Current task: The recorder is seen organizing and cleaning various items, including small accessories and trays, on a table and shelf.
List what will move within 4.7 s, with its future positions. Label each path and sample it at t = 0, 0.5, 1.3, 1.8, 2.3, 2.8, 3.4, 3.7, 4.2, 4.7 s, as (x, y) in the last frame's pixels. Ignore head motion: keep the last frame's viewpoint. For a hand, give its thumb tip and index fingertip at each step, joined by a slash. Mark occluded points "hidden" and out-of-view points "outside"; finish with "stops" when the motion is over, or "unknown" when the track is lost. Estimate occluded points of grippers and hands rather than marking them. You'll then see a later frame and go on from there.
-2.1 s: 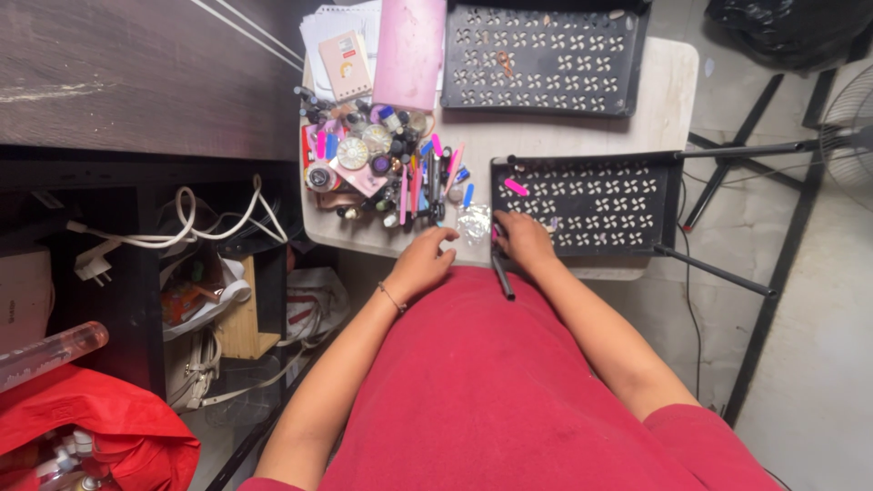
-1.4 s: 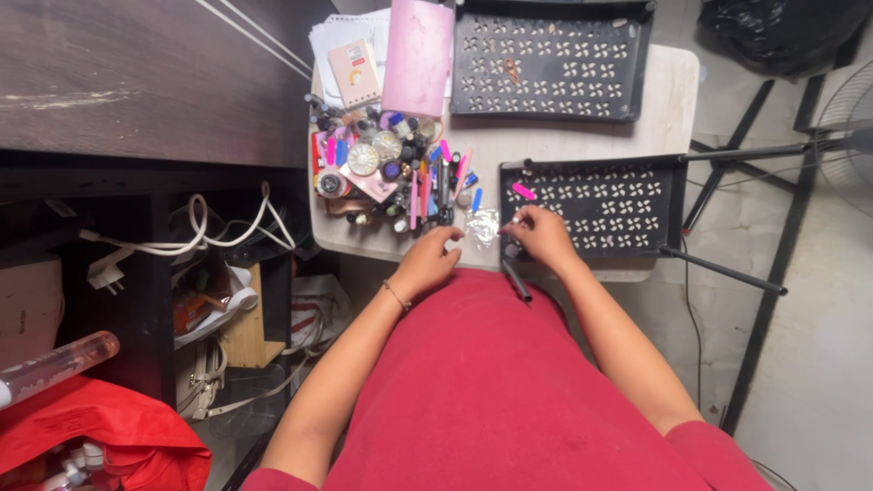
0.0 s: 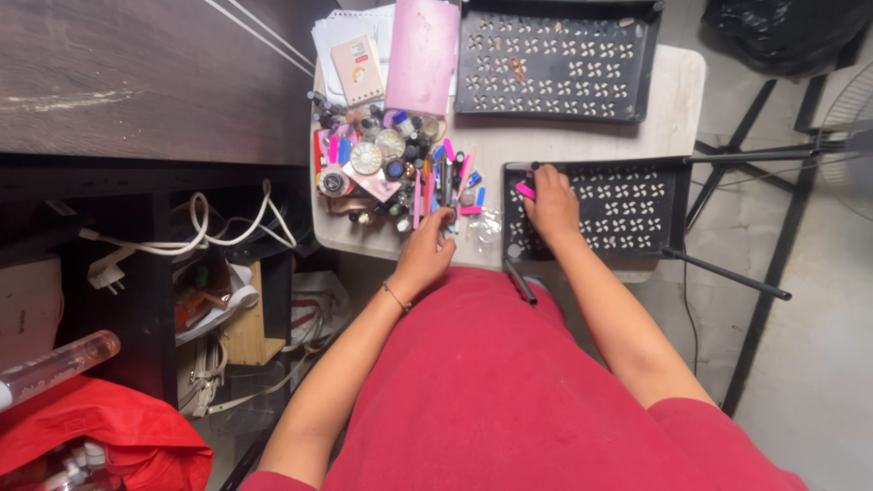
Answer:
black-tipped pink hair clip: (525, 191) (521, 193) (500, 202) (489, 178) stops
blue hair clip: hidden (524, 184) (503, 192) (477, 185) stops
left hand: (451, 240)/(450, 211) (454, 240)/(452, 212) (453, 241)/(452, 213) (448, 237)/(448, 208) (455, 236)/(455, 209) (427, 236)/(427, 207) (355, 209)/(355, 178) (346, 205)/(351, 178) (334, 209)/(344, 186) (224, 240)/(239, 206)
right hand: (525, 200)/(535, 170) (529, 195)/(535, 176) (502, 202)/(507, 202) (533, 208)/(535, 204) (522, 237)/(526, 236) (514, 237)/(520, 234) (452, 211)/(461, 208) (443, 202)/(448, 200) (470, 220)/(476, 207) (279, 241)/(278, 211)

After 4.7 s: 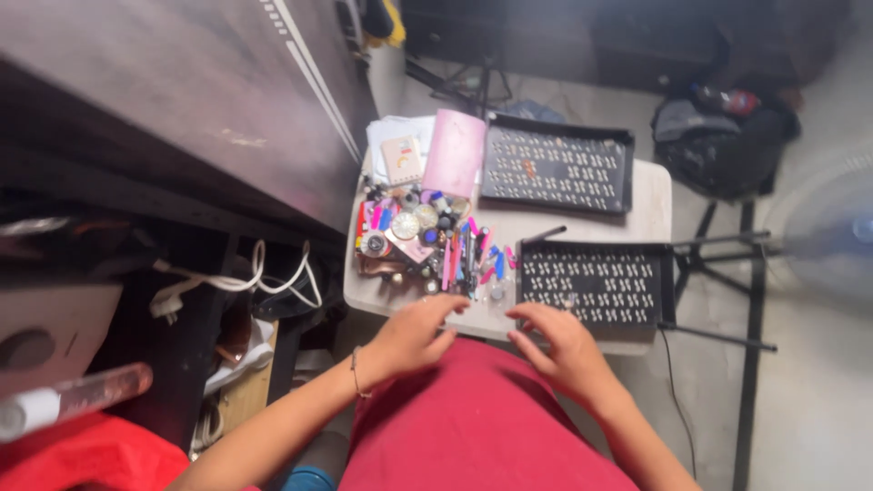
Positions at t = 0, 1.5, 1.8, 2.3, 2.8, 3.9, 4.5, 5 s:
blue spray bottle with white trigger: hidden hidden hidden hidden hidden (152, 346) (572, 346) (593, 336)
pinkish checked cloth: hidden outside outside outside outside (346, 304) (668, 310) (652, 307)
left hand: (452, 332)/(465, 304) outside unknown
right hand: (513, 339)/(512, 314) outside outside outside outside (301, 356)/(334, 287) (669, 323)/(700, 288) (660, 316)/(689, 294)

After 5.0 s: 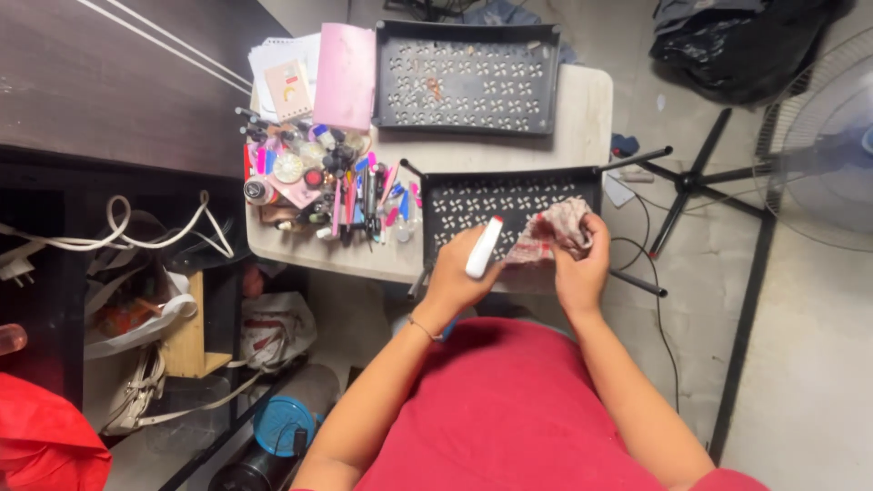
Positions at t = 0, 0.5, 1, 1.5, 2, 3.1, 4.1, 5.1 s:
blue spray bottle with white trigger: (477, 259) (484, 279) (496, 287) (466, 289) (454, 308) (468, 314) (488, 317) (494, 314)
pinkish checked cloth: (552, 232) (547, 262) (548, 262) (544, 262) (546, 262) (550, 265) (565, 221) (557, 225)
left hand: (499, 264)/(495, 230) (494, 286)/(491, 272) (507, 295)/(508, 273) (470, 295)/(465, 281) (460, 309)/(453, 295) (473, 318)/(468, 302) (493, 326)/(492, 309) (497, 324)/(504, 302)
right hand: (555, 239)/(580, 214) (543, 290)/(540, 259) (538, 292)/(534, 257) (536, 291)/(536, 256) (539, 286)/(540, 256) (553, 285)/(553, 268) (576, 251)/(581, 228) (576, 258)/(572, 231)

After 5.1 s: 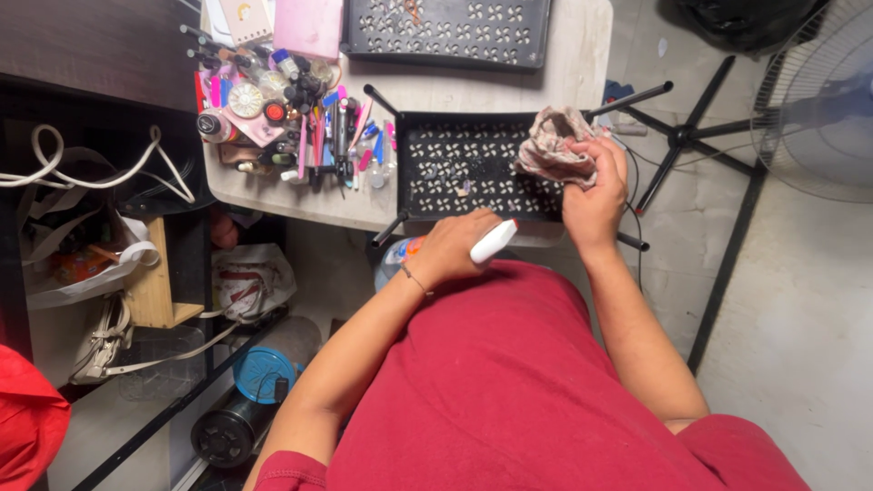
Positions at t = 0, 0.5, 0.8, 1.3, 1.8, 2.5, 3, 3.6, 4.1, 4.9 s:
blue spray bottle with white trigger: (487, 245) (487, 240) (482, 241) (486, 247) (456, 246) (289, 310) (288, 219) (328, 217) (341, 232) (350, 213)
pinkish checked cloth: (559, 146) (555, 149) (561, 150) (569, 148) (544, 170) (538, 186) (545, 191) (549, 196) (551, 196) (537, 185)
left hand: (491, 255)/(499, 232) (489, 251)/(491, 231) (484, 250)/(487, 232) (488, 259)/(489, 240) (462, 252)/(461, 214) (334, 296)/(304, 286) (350, 217)/(322, 192) (381, 233)/(362, 197) (385, 243)/(369, 210) (383, 260)/(368, 249)
right hand: (578, 182)/(577, 150) (576, 185)/(574, 153) (581, 186)/(580, 156) (585, 181)/(588, 155) (550, 203)/(549, 170) (520, 226)/(535, 184) (522, 226)/(542, 189) (507, 219)/(546, 194) (515, 212)/(548, 194) (517, 222)/(515, 186)

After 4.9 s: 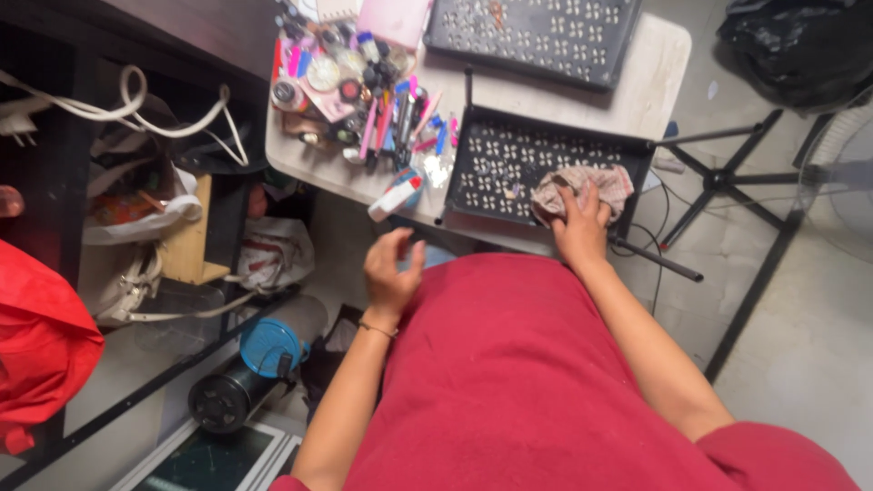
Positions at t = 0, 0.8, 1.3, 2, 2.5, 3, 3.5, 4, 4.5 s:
pinkish checked cloth: (582, 191) (548, 183) (490, 152) (620, 168) (516, 148) (489, 172) (581, 194) (495, 188) (481, 181)
black perforated tray with legs: (548, 169) (552, 175) (560, 175) (560, 173) (563, 176) (561, 169) (557, 171) (564, 179) (563, 178)
left hand: (420, 243)/(408, 231) (448, 238)/(454, 223) (461, 247)/(459, 238) (451, 240)/(451, 231) (457, 249)/(454, 233) (457, 242)/(457, 235) (452, 236)/(449, 228) (459, 245)/(455, 237) (457, 242)/(455, 235)
right hand: (555, 225)/(559, 189) (537, 221)/(527, 196) (479, 199)/(470, 169) (599, 190)/(617, 162) (492, 184)/(501, 140) (486, 209)/(468, 193) (573, 225)/(563, 217) (486, 205)/(483, 191) (483, 203)/(465, 186)

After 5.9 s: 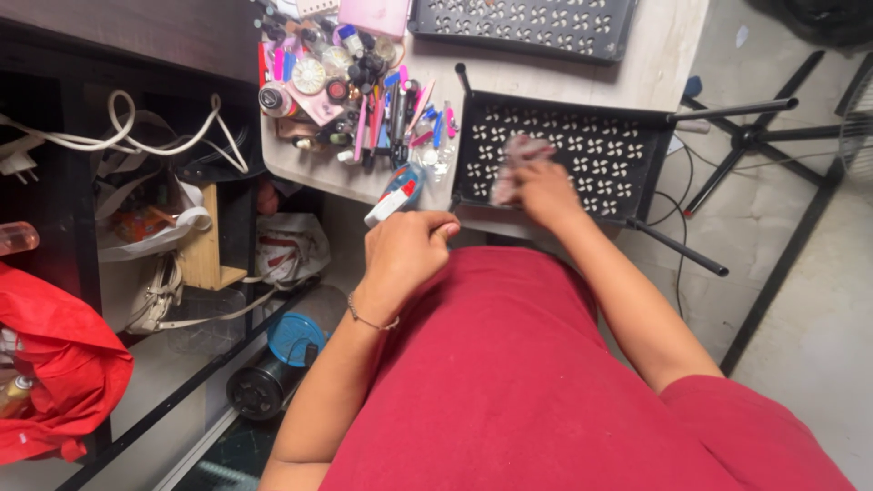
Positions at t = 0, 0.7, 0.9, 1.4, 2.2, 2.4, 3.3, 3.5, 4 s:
pinkish checked cloth: (521, 164) (552, 164) (561, 166) (576, 157) (628, 148) (619, 173) (635, 140) (629, 129) (614, 166)
right hand: (517, 203)/(511, 200) (523, 192)/(516, 180) (531, 183)/(531, 176) (539, 170)/(540, 151) (590, 169)/(633, 141) (579, 194)/(628, 172) (594, 165)/(649, 129) (592, 151)/(645, 116) (575, 187)/(630, 161)

